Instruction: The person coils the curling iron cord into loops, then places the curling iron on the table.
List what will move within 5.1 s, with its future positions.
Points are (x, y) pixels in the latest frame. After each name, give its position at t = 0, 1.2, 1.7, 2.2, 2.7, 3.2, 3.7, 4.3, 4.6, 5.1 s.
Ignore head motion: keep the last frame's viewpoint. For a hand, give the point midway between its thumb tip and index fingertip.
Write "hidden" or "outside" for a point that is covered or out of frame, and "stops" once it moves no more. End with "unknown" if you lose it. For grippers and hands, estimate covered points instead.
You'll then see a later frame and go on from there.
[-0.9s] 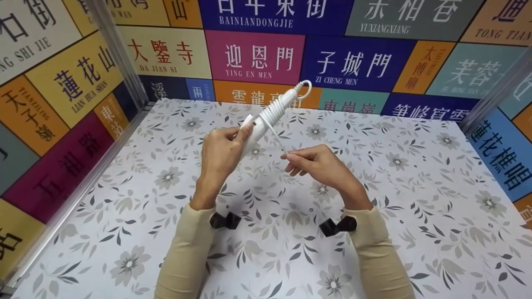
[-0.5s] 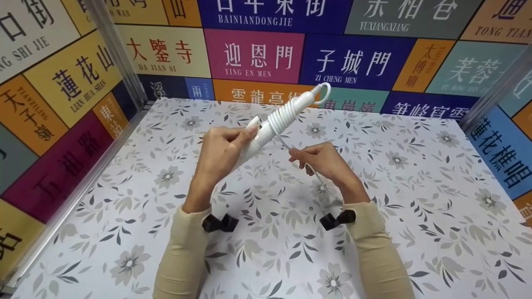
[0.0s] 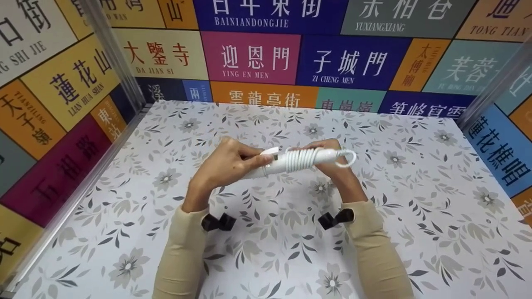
white curling iron with cord: (276, 164) (276, 171) (271, 153) (266, 142) (266, 137) (267, 140) (273, 153) (273, 184) (272, 184) (270, 168)
left hand: (276, 154) (278, 165) (272, 145) (268, 134) (264, 128) (267, 133) (273, 144) (276, 175) (278, 176) (277, 159)
right hand: (302, 150) (297, 153) (298, 154) (290, 149) (292, 152) (292, 163) (302, 157) (299, 159) (296, 158) (291, 154)

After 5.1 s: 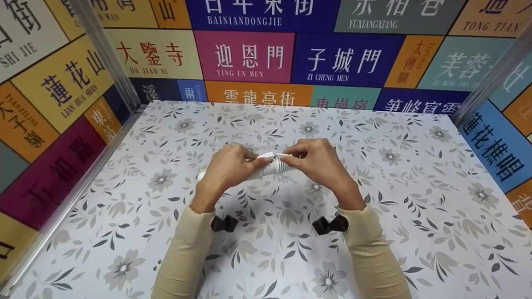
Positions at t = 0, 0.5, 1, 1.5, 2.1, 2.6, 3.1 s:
white curling iron with cord: (264, 168) (259, 147) (259, 143) (261, 152) (266, 174) (271, 195) (276, 186)
left hand: (271, 158) (260, 137) (258, 134) (262, 144) (268, 163) (278, 187) (285, 177)
right hand: (285, 153) (280, 151) (279, 155) (280, 165) (284, 179) (291, 190) (296, 175)

